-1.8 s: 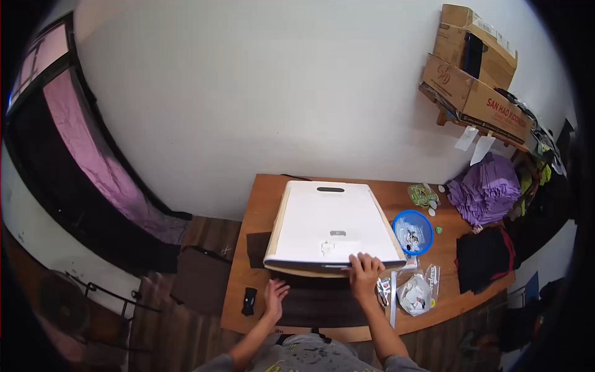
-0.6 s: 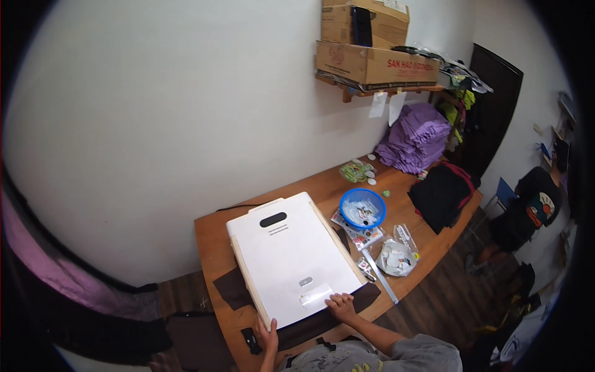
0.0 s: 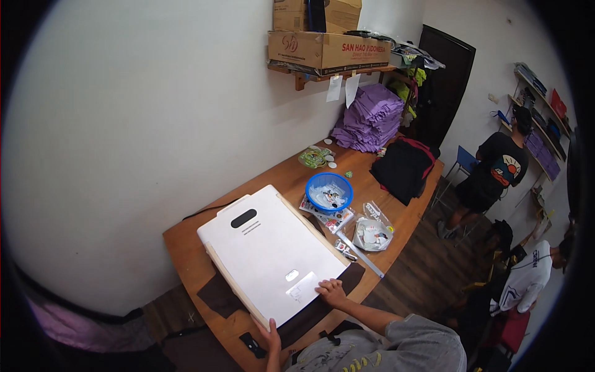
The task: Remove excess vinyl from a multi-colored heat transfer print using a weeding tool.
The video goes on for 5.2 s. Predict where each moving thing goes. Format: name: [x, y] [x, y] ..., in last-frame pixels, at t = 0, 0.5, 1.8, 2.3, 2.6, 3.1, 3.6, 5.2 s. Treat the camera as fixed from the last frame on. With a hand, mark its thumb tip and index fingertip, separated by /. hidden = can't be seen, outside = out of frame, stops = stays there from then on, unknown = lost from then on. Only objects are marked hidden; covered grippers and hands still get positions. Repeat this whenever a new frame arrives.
small black thread snips: [346, 252] [346, 252] [346, 252] [336, 255] [326, 262] [358, 253] [377, 215] [379, 239]
left hand: [268, 321]/[249, 315] [265, 319]/[248, 314] [253, 325]/[234, 328] [248, 328]/[231, 330] unknown
right hand: [318, 293]/[313, 290] [316, 293]/[312, 289] [329, 309]/[326, 307] [337, 265]/[336, 265] [329, 271]/[329, 266] [346, 262]/[344, 259] [372, 224]/[369, 218] [362, 256]/[360, 253]

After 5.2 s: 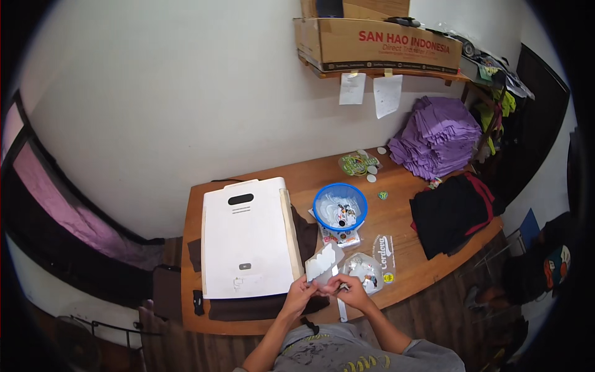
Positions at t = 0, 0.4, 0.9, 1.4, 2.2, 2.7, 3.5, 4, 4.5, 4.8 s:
small black thread snips: [340, 286] [335, 280] [337, 283] [327, 292] [317, 301] [300, 308] [318, 301] [327, 300] stops
transfer film with colorful TEACHER lettering: [323, 264] [304, 279] [281, 274] [275, 274] [279, 282] [264, 285] [277, 286] [287, 285] stops
left hand: [312, 280]/[318, 278] [310, 282]/[317, 285] [297, 278]/[299, 275] [291, 279]/[291, 274] [296, 294]/[295, 286] [285, 299]/[282, 288] [303, 300]/[297, 286] [312, 299]/[306, 283] stops
right hand: [324, 291]/[325, 287] [320, 282]/[321, 278] [320, 280]/[317, 269] [336, 293]/[323, 270] [310, 306]/[309, 301] [293, 311]/[297, 305] [308, 306]/[311, 299] [317, 303]/[321, 296] stops

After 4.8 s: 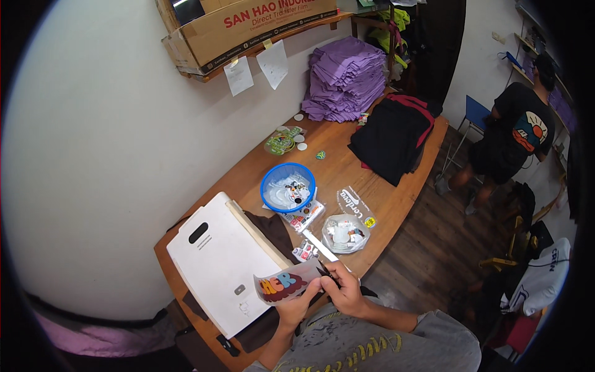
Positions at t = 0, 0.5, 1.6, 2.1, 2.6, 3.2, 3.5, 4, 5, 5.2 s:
small black thread snips: [324, 271] [328, 270] [307, 224] [317, 250] [322, 269] [321, 270] [319, 270] [323, 269] stops
right hand: [319, 279]/[317, 273] [320, 277]/[319, 270] [300, 227]/[303, 222] [316, 254]/[311, 252] [318, 280]/[314, 269] [316, 281]/[312, 271] [315, 281]/[312, 271] [320, 280]/[316, 270] [319, 276]/[313, 269] [319, 274]/[313, 267]

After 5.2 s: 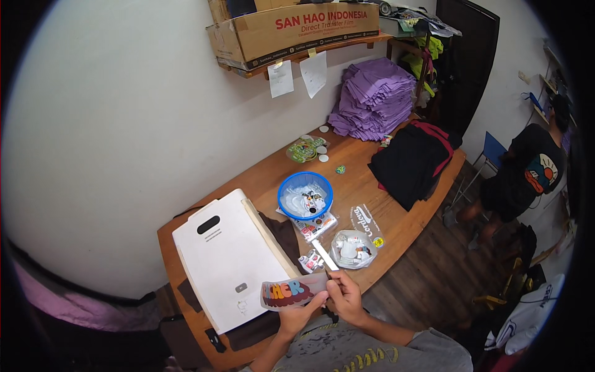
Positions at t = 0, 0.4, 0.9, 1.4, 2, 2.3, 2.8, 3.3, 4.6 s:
small black thread snips: [329, 277] [345, 264] [335, 282] [327, 291] [326, 270] [332, 258] [335, 252] [336, 247] [343, 240]
transfer film with colorful TEACHER lettering: [293, 290] [295, 288] [294, 289] [283, 294] [287, 287] [303, 282] [312, 283] [313, 278] [315, 274]
left hand: [318, 294]/[311, 283] [320, 290]/[312, 279] [318, 292]/[309, 279] [309, 298]/[302, 285] [312, 281]/[301, 272] [321, 275]/[309, 267] [327, 271]/[317, 265] [319, 271]/[311, 265] [334, 262]/[323, 255]
right hand: [325, 285]/[320, 277] [343, 268]/[336, 270] [337, 285]/[332, 284] [331, 294]/[326, 291] [323, 265]/[319, 261] [325, 265]/[321, 260] [326, 258]/[325, 261] [323, 260]/[323, 260] [337, 252]/[337, 252]

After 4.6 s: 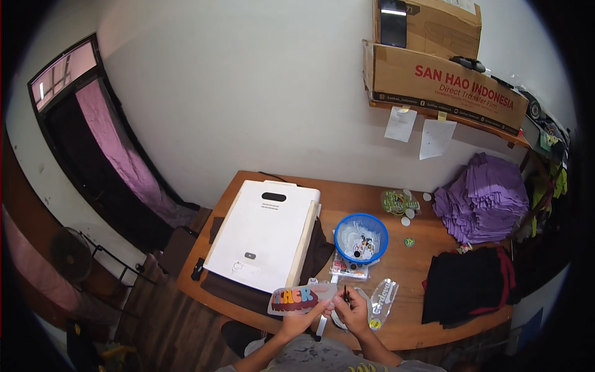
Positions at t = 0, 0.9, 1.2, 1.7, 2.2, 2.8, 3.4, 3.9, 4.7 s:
small black thread snips: [346, 296] [342, 300] [345, 304] [341, 308] [334, 310] [330, 313] [322, 317] [322, 308] [324, 309]
transfer film with colorful TEACHER lettering: [301, 298] [295, 302] [294, 304] [301, 305] [292, 310] [287, 313] [280, 317] [278, 309] [283, 311]
left hand: [322, 304]/[322, 291] [316, 306]/[314, 293] [314, 306]/[310, 292] [321, 310]/[317, 296] [318, 311]/[311, 296] [313, 314]/[307, 300] [306, 318]/[299, 304] [305, 311]/[297, 296] [308, 314]/[301, 300]
right hand: [333, 299]/[332, 300] [328, 305]/[326, 303] [348, 299]/[329, 298] [340, 312]/[332, 307] [330, 319]/[326, 314] [325, 322]/[319, 317] [320, 322]/[315, 320] [318, 315]/[313, 314] [322, 315]/[318, 315]

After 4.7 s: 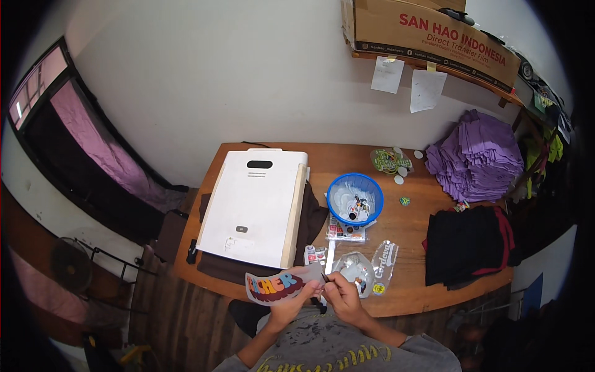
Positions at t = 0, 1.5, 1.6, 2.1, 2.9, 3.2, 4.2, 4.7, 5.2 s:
small black thread snips: [325, 278] [332, 275] [333, 275] [335, 275] [337, 272] [342, 269] [357, 262] [334, 276] [334, 277]
transfer film with colorful TEACHER lettering: [283, 284] [292, 284] [293, 285] [295, 286] [298, 284] [302, 284] [296, 280] [292, 284] [292, 286]
left hand: [309, 284]/[300, 270] [318, 287]/[316, 280] [319, 287]/[317, 280] [321, 288]/[318, 277] [323, 288]/[323, 279] [326, 289]/[324, 278] [316, 282]/[310, 270] [319, 283]/[314, 272] [320, 285]/[316, 274]
right hand: [324, 284]/[319, 284] [328, 282]/[322, 282] [329, 283]/[322, 281] [333, 281]/[323, 280] [333, 278]/[327, 278] [342, 271]/[332, 272] [362, 254]/[343, 256] [331, 285]/[325, 275] [331, 285]/[326, 275]

